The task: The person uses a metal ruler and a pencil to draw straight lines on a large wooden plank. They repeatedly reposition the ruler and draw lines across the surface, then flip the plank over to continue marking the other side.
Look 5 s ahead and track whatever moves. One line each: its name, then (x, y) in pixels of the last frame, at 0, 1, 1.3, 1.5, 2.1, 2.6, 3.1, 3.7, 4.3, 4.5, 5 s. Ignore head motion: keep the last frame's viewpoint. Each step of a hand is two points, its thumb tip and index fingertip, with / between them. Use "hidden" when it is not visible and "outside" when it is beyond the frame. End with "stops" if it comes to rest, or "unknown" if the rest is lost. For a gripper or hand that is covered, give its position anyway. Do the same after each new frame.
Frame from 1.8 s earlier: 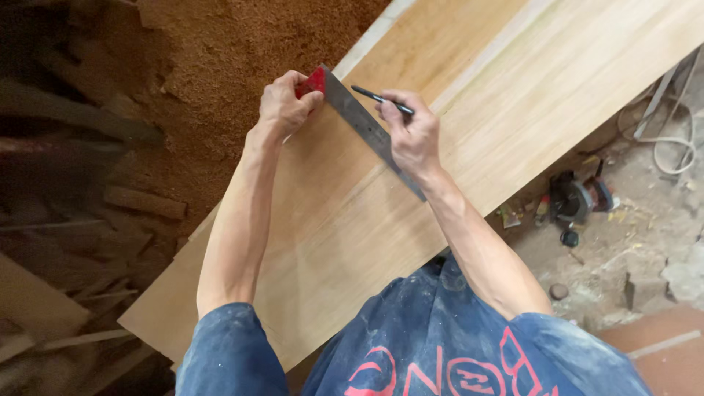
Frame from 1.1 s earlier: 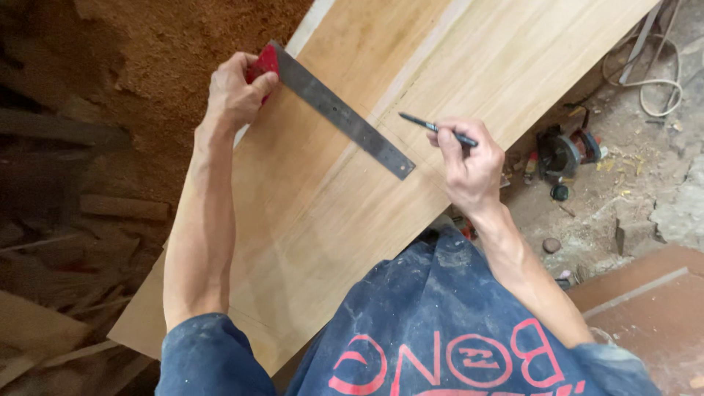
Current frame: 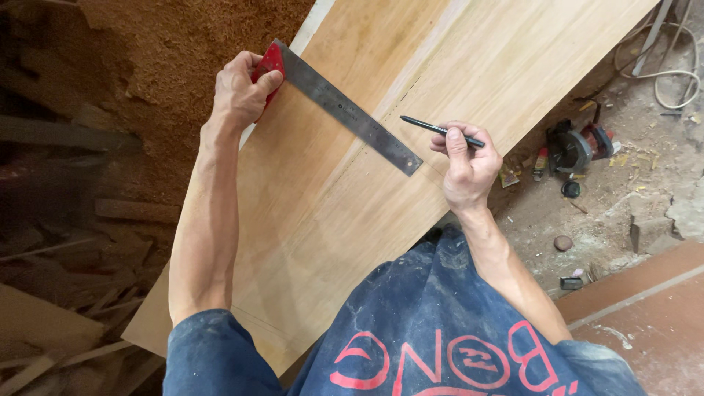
metal try square with red handle: (333, 101) (335, 102) (328, 94) (329, 94) (335, 95) (237, 7) (492, 152) (635, 3) outside outside outside
black pencil: (442, 131) (410, 121) (349, 78) (330, 73) (364, 89) (544, 120) (562, 176) (689, 79) (672, 16) (679, 12) (673, 9)
left hand: (279, 74)/(267, 69) (282, 76)/(268, 67) (283, 77)/(268, 66) (285, 78)/(268, 63) (284, 74)/(269, 61) (241, 81)/(221, 88) (532, 189)/(532, 183) (663, 112)/(693, 63) (658, 40)/outside (657, 38)/outside (662, 32)/outside
right hand: (455, 129)/(448, 126) (419, 121)/(414, 116) (352, 81)/(352, 69) (334, 78)/(334, 69) (362, 91)/(362, 87) (564, 110)/(526, 124) (531, 191)/(557, 189) (651, 76)/(672, 89) (642, 8)/(659, 26) stops

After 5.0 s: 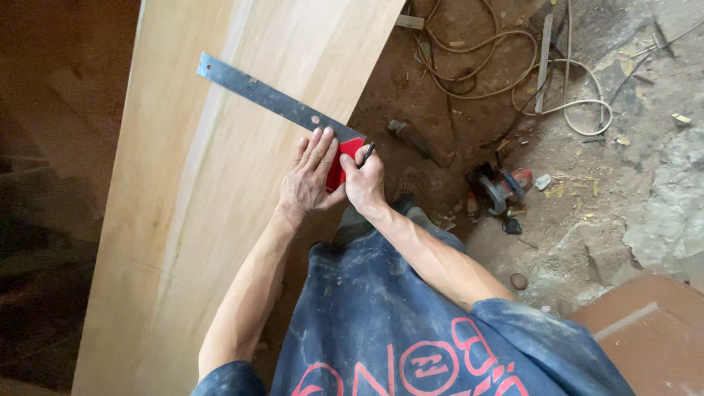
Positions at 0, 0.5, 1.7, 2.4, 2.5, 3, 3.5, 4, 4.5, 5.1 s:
metal try square with red handle: (294, 110) (295, 109) (295, 107) (288, 100) (286, 102) (295, 105) (289, 101) (295, 104) (296, 100) (295, 95)
black pencil: (367, 153) (367, 154) (367, 151) (298, 58) (265, 52) (268, 65) (391, 133) (380, 136) (379, 134) (266, 44)
left hand: (349, 180)/(334, 138) (349, 179)/(336, 136) (345, 179)/(334, 135) (351, 188)/(329, 129) (353, 187)/(329, 129) (352, 182)/(331, 126) (350, 173)/(335, 129) (350, 169)/(337, 127) (351, 168)/(339, 126) (358, 178)/(348, 121)
right hand: (343, 156)/(358, 164) (344, 154)/(358, 162) (345, 153)/(359, 161) (298, 58)/(295, 55) (263, 52)/(263, 47) (263, 69)/(263, 66) (366, 136)/(380, 147) (349, 145)/(373, 152) (351, 143)/(373, 151) (263, 41)/(265, 40)

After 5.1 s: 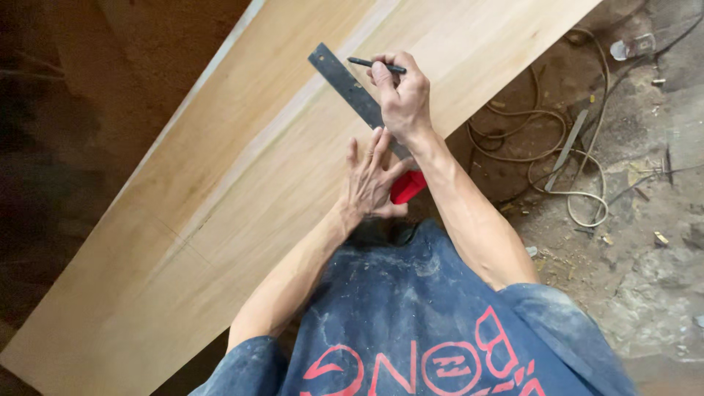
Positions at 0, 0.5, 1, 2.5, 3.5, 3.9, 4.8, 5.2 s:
metal try square with red handle: (373, 114) (374, 117) (374, 123) (309, 52) (306, 53) (306, 53) (304, 46) (312, 42)
black pencil: (377, 65) (381, 91) (456, 193) (412, 79) (406, 67) (355, 47) (379, 36) (395, 52)
left hand: (402, 211)/(414, 156) (405, 211)/(411, 159) (392, 206)/(399, 160) (258, 19)/(253, 1) (256, 18)/(251, 5) (260, 23)/(253, 13) (253, 13)/(247, 1) (261, 7)/outside
right hand: (378, 62)/(377, 60) (381, 92)/(382, 90) (457, 183)/(454, 186) (424, 58)/(416, 70) (418, 52)/(411, 60) (357, 41)/(357, 42) (373, 34)/(377, 32) (397, 43)/(395, 46)

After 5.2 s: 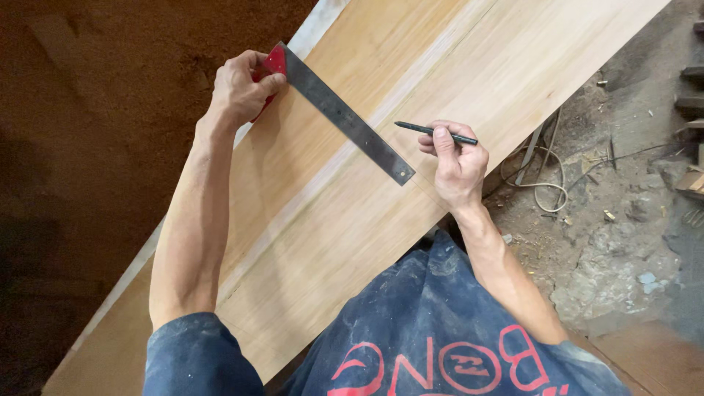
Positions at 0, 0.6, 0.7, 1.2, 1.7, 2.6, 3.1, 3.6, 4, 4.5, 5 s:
metal try square with red handle: (333, 108) (335, 108) (337, 108) (335, 109) (335, 102) (453, 0) outside outside outside outside outside
black pencil: (436, 133) (431, 134) (434, 135) (422, 134) (366, 82) (566, 186) (610, 149) outside outside outside outside
left hand: (282, 79)/(270, 65) (283, 78)/(269, 63) (283, 79)/(269, 64) (283, 79)/(269, 69) (288, 76)/(273, 61) (448, 76)/(427, 79) (559, 49)/(568, 20) (556, 52)/(574, 16) (571, 50)/(572, 13) (576, 48)/(578, 13) (558, 48)/(572, 12)
right hand: (440, 128)/(433, 125) (439, 129)/(430, 127) (442, 129)/(434, 127) (430, 130)/(422, 128) (367, 82)/(364, 75) (564, 177)/(570, 182) (608, 132)/(607, 126) outside outside outside outside

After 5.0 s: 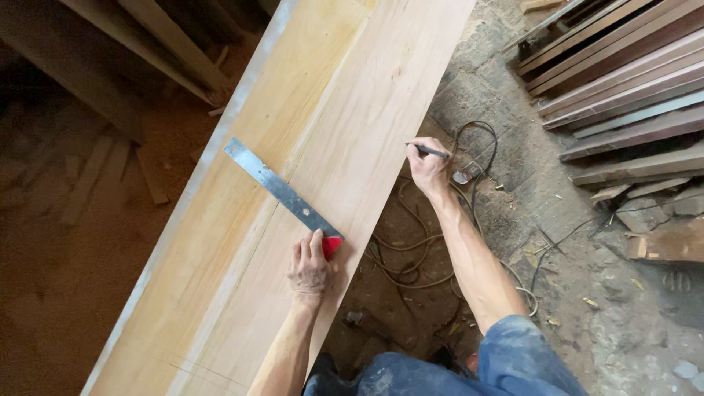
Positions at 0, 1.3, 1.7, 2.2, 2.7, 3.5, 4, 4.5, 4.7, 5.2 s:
metal try square with red handle: (292, 200) (319, 211) (362, 199) (344, 181) (349, 179) (346, 180) stops
black pencil: (429, 151) (478, 338) (419, 223) (414, 195) (417, 190) (412, 195) stops
left hand: (331, 248)/(318, 229) (361, 252)/(347, 242) (398, 248)/(390, 228) (393, 239)/(379, 198) (404, 239)/(386, 204) (394, 234)/(381, 200) stops
right hand: (413, 141)/(413, 138) (464, 340)/(457, 346) (398, 244)/(417, 253) (389, 212)/(406, 224) (393, 217)/(412, 216) (384, 215)/(401, 220) stops

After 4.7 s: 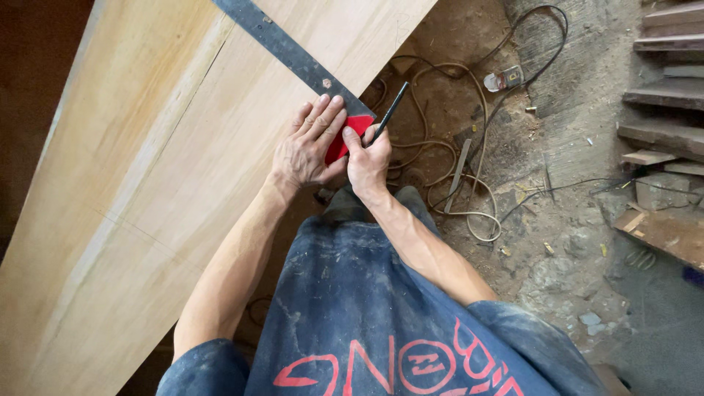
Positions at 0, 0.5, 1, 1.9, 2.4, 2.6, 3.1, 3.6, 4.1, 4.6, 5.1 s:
metal try square with red handle: (304, 66) (303, 65) (305, 68) (298, 56) (303, 61) (299, 62) (306, 66) (311, 58) stops
black pencil: (388, 113) (390, 113) (389, 114) outside outside (320, 48) (392, 113) stops
left hand: (347, 156)/(343, 110) (347, 155)/(342, 111) (348, 157)/(342, 113) (349, 166)/(343, 110) (351, 166)/(343, 113) (348, 162)/(342, 108) (347, 153)/(342, 109) (352, 146)/(348, 101) (353, 146)/(350, 100) (354, 145)/(350, 100) (356, 151)/(341, 80)
right hand: (348, 127)/(365, 141) (349, 128)/(366, 141) (348, 130)/(364, 142) outside outside (303, 45)/(303, 45) (361, 132)/(377, 137) (354, 124)/(373, 131) stops

